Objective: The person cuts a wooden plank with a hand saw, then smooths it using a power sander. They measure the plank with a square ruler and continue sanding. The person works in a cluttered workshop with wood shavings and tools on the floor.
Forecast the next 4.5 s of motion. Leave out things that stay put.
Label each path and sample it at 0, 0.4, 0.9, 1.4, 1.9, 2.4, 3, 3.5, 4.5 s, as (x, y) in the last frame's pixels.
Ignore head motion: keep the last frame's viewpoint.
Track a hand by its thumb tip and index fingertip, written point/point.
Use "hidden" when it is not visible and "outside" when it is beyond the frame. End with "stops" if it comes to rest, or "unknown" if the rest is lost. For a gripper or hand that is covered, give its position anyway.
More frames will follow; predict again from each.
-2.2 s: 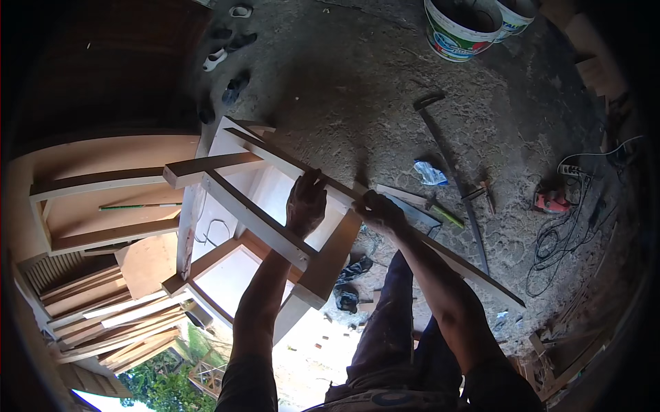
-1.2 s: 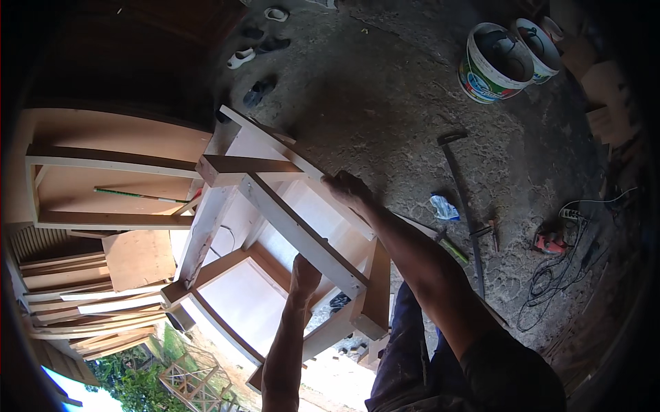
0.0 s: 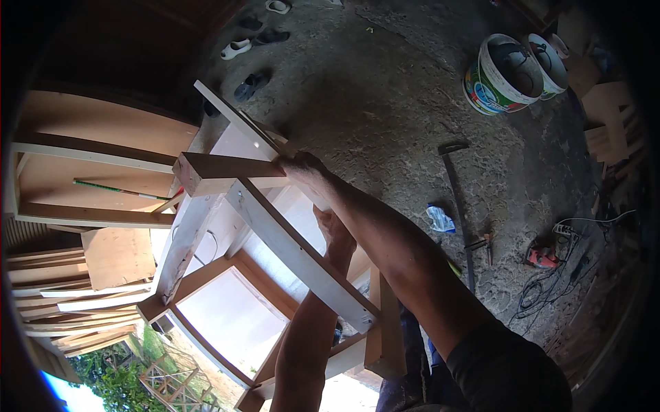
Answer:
long pale wooden plank: (304, 182) (307, 182) (322, 204) (324, 205) (323, 203) (490, 298) (544, 388) (537, 389) (579, 378)
left hand: (340, 195)/(328, 189) (341, 197)/(330, 192) (334, 201)/(329, 199) (331, 199)/(325, 194) (323, 199)/(319, 195) (242, 309)/(239, 290) (531, 395)/(540, 398) (523, 396)/(528, 392) (575, 381)/(582, 374)
right hand: (279, 164)/(289, 171) (279, 156)/(291, 166) (400, 290)/(409, 268) (407, 300)/(407, 280) (406, 295)/(402, 276) (505, 311)/(486, 316) (536, 404)/(538, 392) (529, 402)/(525, 394) (554, 398)/(555, 398)

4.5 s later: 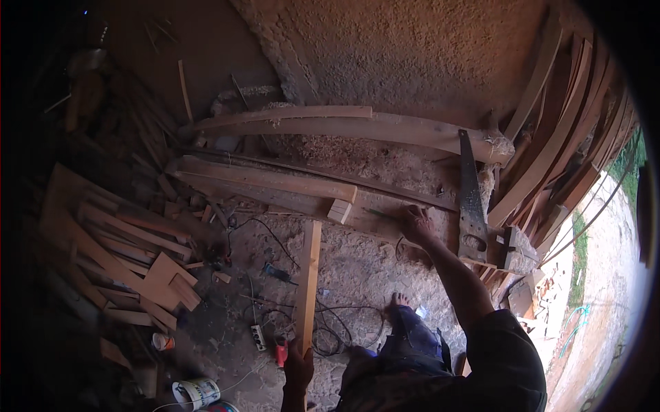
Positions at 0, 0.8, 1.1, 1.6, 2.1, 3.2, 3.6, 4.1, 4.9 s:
long pale wooden plank: (303, 345) (288, 300) (300, 265) (327, 278) (350, 256) (372, 224) (365, 218) (365, 221) (359, 227)
hand saw: (470, 201) (470, 201) (470, 201) (470, 201) (470, 201) (470, 201) (470, 201) (470, 195) (418, 203)
teal tape measure: (415, 211) hidden hidden hidden hidden (525, 270) (529, 263) stops
small wooden block: (339, 211) (344, 222) (314, 290) stops
left hand: (310, 350)/(296, 337) (297, 300)/(280, 290) (308, 265)/(296, 250) (356, 255)/(355, 234) (366, 247)/(364, 227) (381, 224)/(382, 206) (382, 212)/(387, 194) (390, 207)/(395, 190) (386, 217)/(394, 202)
right hand: (401, 224)/(402, 209) (349, 230)/(348, 215) (371, 243)/(367, 230) (455, 240)/(453, 228) (422, 240)/(414, 227) (524, 266)/(529, 264) (505, 263)/(513, 245) (472, 259)/(467, 233) (451, 262)/(455, 244)

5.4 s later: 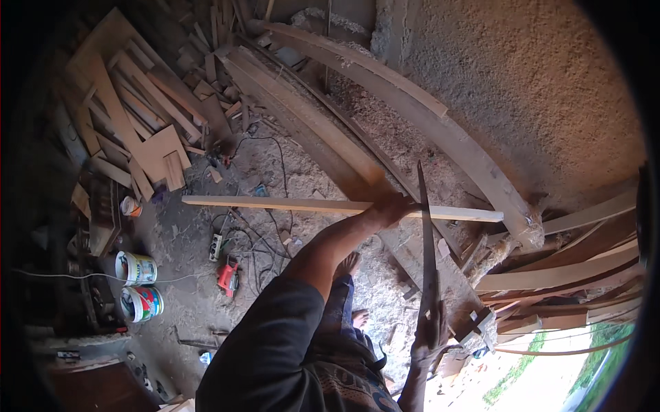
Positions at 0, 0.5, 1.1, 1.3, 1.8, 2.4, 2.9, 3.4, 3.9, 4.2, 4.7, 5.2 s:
long pale wooden plank: (351, 208) (365, 208) (355, 207) (353, 206) (365, 207) (366, 204) (367, 206) (358, 204) (363, 205) (366, 207) stops
hand saw: (428, 252) (434, 250) (426, 247) (429, 248) (433, 253) (436, 255) (436, 268) (428, 237) (429, 232) (433, 232) (436, 229) (437, 224)
left hand: (404, 211)/(423, 206) (419, 206)/(410, 207) (418, 205)/(410, 206) (417, 205)/(409, 206) (421, 209)/(414, 209) (413, 205)/(413, 204) (417, 208)/(412, 208) (405, 205)/(404, 204) (412, 205)/(406, 207) (413, 206)/(408, 207) (418, 208)/(411, 209) (418, 209)/(412, 210)
right hand: (423, 319)/(438, 305) (425, 316)/(440, 301) (417, 317)/(432, 301) (422, 316)/(436, 300) (421, 320)/(435, 304) (422, 315)/(436, 301) (418, 336)/(433, 322) (414, 299)/(428, 284) (417, 289)/(430, 273) (421, 292)/(436, 275) (424, 280)/(439, 263) (429, 274)/(443, 256)

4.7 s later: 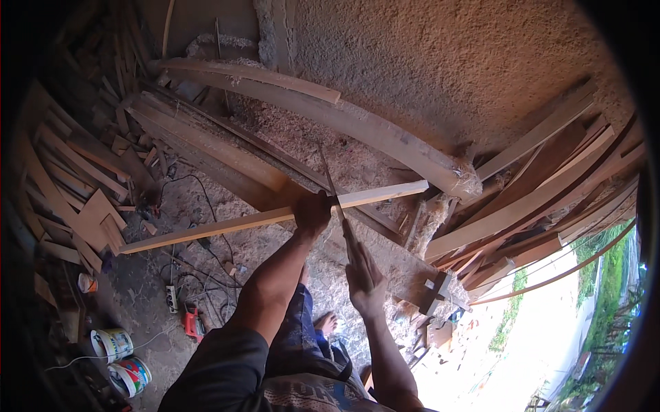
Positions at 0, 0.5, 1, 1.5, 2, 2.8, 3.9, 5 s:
hand saw: (341, 214) (340, 209) (341, 200) (340, 200) (340, 199) (352, 274) (359, 279) (344, 230)
right hand: (350, 269)/(357, 247) (352, 261)/(359, 239) (345, 252)/(352, 229) (346, 252)/(352, 228) (345, 251)/(352, 228) (364, 346)/(369, 316) (362, 350)/(374, 322) (349, 285)/(356, 262)

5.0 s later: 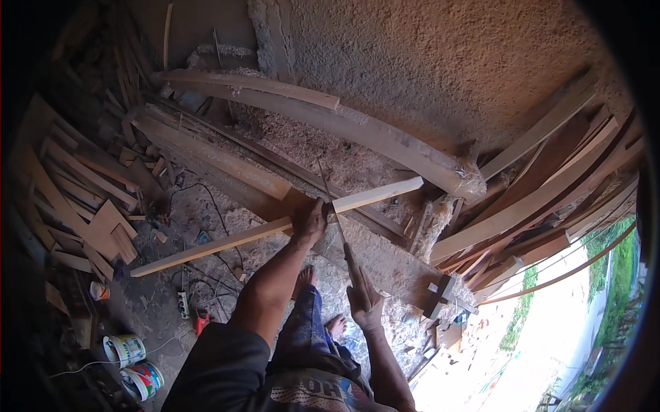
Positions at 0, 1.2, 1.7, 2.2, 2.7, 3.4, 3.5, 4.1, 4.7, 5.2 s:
long pale wooden plank: (278, 226) (227, 235) (216, 234) (209, 239) (182, 207) (307, 131) (306, 129) (280, 139) (329, 75) (450, 121)
hand saw: (342, 237) (408, 212) (415, 205) stops
wide pale wooden plank: (217, 157) (217, 157) (217, 157) (217, 157) (217, 157) (197, 160) (198, 157) (174, 172) (137, 67) outside
left hand: (329, 208)/(324, 208) (329, 217)/(322, 207) (323, 224)/(327, 216) (312, 228)/(301, 206) (231, 204)/(211, 215) (269, 187)/(233, 194) (270, 185)/(236, 193) (211, 195)/(214, 196) (140, 128)/(174, 97) outside
right hand: (350, 290)/(356, 268) (384, 281)/(394, 266) (391, 272)/(390, 239) (299, 231)/(306, 206) (308, 242)/(313, 226) (359, 250)/(363, 245) (359, 261)/(366, 243) (355, 247)/(354, 251) (371, 228)/(367, 222) (400, 260)/(392, 256)

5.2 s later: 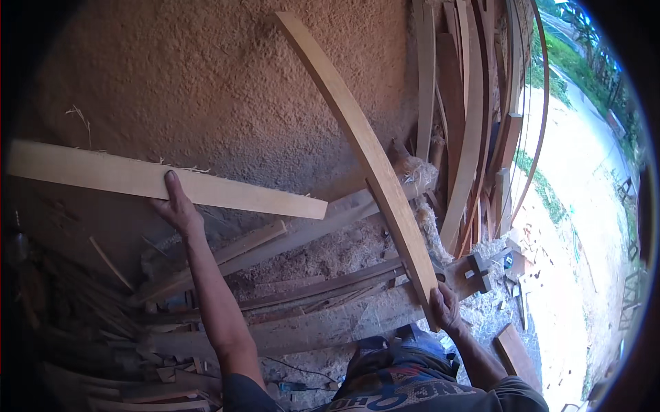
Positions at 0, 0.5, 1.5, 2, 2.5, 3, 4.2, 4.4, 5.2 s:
long pale wooden plank: (376, 165) (474, 155) (354, 236) (342, 239) (273, 259) (283, 263) (289, 270) stops
wide pale wooden plank: (155, 180) (257, 80) (427, 131) (427, 131) (427, 131) (427, 131) (427, 131) (427, 131) hidden
narrow brownish wooden plank: (217, 257) (217, 257) (220, 256) (212, 273) (217, 321) (237, 355) (258, 354) stops
left hand: (169, 174)/(146, 176) (283, 101)/(272, 94) (267, 232)/(269, 257) (264, 242)/(258, 262) (249, 329)/(263, 320) (300, 344)/(302, 354) (378, 382)/(379, 382) (390, 404)/(393, 401) (428, 400)/(423, 408)
right hand: (435, 289)/(428, 289) (477, 294)/(467, 294) (446, 313)/(450, 314) (436, 321)/(443, 301) (376, 299)/(373, 276) (374, 288)/(367, 259) (347, 342)/(327, 330) (330, 355)/(310, 346) (399, 397)/(391, 396)

